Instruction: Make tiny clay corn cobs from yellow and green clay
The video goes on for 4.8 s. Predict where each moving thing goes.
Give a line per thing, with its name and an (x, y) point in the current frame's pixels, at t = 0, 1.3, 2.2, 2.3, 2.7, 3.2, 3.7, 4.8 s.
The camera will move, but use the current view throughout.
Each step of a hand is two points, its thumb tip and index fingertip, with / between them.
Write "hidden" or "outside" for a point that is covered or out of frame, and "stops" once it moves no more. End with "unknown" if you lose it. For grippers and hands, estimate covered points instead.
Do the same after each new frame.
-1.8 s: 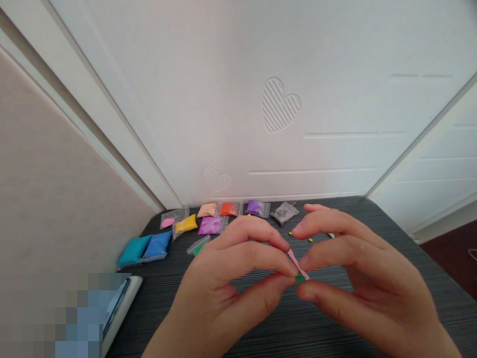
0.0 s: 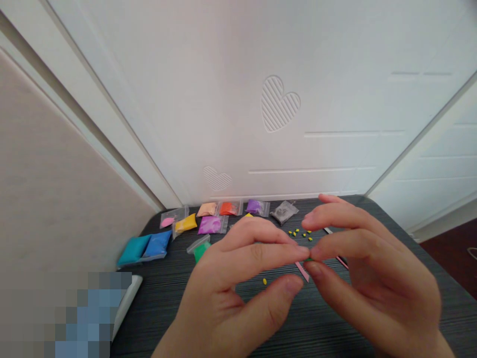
small green clay piece: (309, 260) (306, 286) (306, 272) (305, 270) (302, 280) (300, 277) (305, 278) (296, 267)
left hand: (290, 281)/(315, 259) (290, 286)/(313, 289) (284, 275)/(313, 269) (285, 275)/(306, 262) (297, 294)/(311, 275) (292, 282)/(305, 271) (295, 286)/(314, 274) (286, 265)/(298, 257)
right hand: (312, 266)/(311, 261) (310, 286)/(311, 274) (316, 274)/(311, 275) (316, 279)/(313, 281) (318, 291)/(313, 295) (313, 287)/(313, 289) (310, 280)/(306, 282) (319, 273)/(316, 264)

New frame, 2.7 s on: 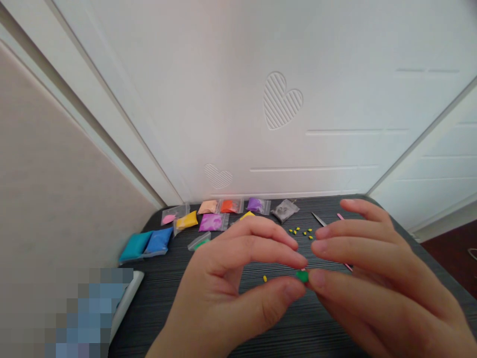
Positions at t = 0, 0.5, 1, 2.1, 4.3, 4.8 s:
small green clay piece: (303, 275) (300, 273) (306, 274) (296, 263) hidden hidden
left hand: (297, 289)/(311, 271) (292, 278)/(305, 267) (295, 282)/(314, 270) (286, 261)/(298, 253) unknown
right hand: (318, 287)/(313, 291) (313, 282)/(313, 285) (310, 276)/(307, 278) (319, 270)/(316, 260) (309, 325)/(305, 325) (310, 325)/(307, 326)

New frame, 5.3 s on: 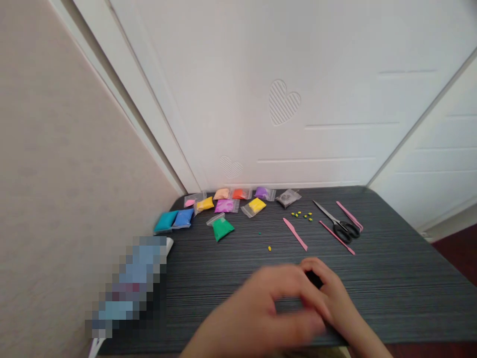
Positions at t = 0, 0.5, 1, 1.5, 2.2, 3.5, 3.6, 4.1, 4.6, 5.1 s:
small yellow clay cob: (270, 248) (270, 248) (271, 247) hidden hidden (286, 181) (288, 181) (288, 181) (291, 185) (293, 183)
left hand: (282, 271)/(289, 268) (268, 244)/(267, 241) (271, 244)/(267, 243) (271, 246)/(267, 242) (283, 237)/(281, 240) (292, 191)/(294, 196) (293, 191)/(296, 195) stops
right hand: (302, 276)/(300, 277) (302, 276)/(300, 277) (303, 277)/(300, 278) (303, 276)/(300, 277) (303, 275)/(301, 277) (305, 210)/(300, 201) (306, 210)/(300, 201) (307, 210)/(301, 198) (306, 211)/(302, 197) (304, 206)/(303, 193)

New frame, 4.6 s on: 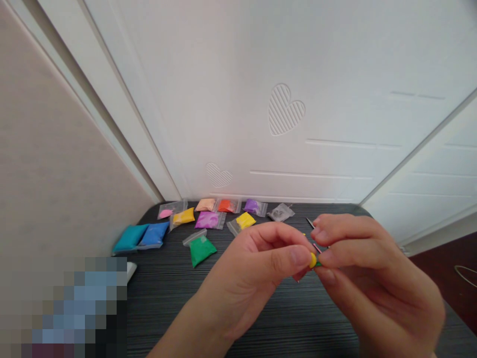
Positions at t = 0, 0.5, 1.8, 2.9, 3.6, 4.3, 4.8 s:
small green clay piece: (318, 265) (319, 258) (316, 258) (325, 255) (324, 259) (322, 263) (322, 263)
small yellow clay cob: (313, 260) (315, 253) (313, 248) (323, 248) (318, 244) (324, 256) (324, 256)
left hand: (314, 253)/(312, 255) (310, 247)/(308, 251) (313, 249)/(309, 243) (318, 265)/(319, 244) (306, 253)/(316, 241) (308, 260)/(321, 251) (308, 265)/(324, 256)
right hand: (320, 274)/(321, 266) (318, 266)/(322, 257) (319, 265)/(324, 258) (325, 260)/(330, 253) (332, 263)/(334, 250) (326, 265)/(330, 255) (324, 264)/(327, 255)

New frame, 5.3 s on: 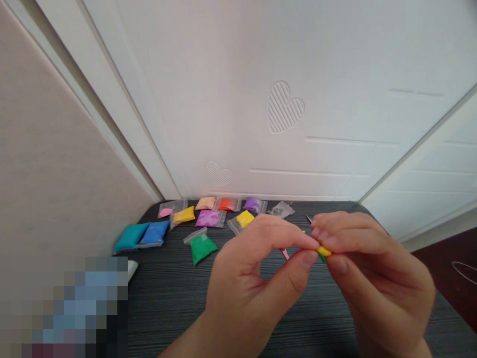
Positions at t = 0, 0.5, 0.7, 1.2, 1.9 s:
left hand: (306, 261)/(323, 252) (305, 252)/(316, 248) (306, 257)/(314, 244) (302, 255)/(313, 247) (302, 266)/(325, 258)
right hand: (325, 260)/(328, 253) (325, 257)/(327, 248) (323, 257)/(324, 248) (322, 252)/(317, 241) (331, 262)/(323, 248)

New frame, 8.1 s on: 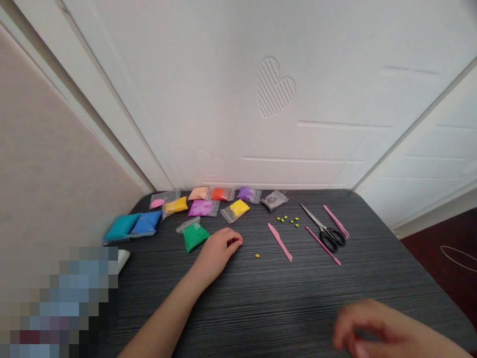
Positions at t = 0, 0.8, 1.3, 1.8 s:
left hand: (244, 242)/(246, 244) (257, 267)/(260, 255) (258, 276)/(265, 262) (238, 235)/(238, 235)
right hand: (341, 330)/(332, 327) (279, 243)/(273, 241) (280, 246)/(272, 244) (273, 289)/(259, 273)

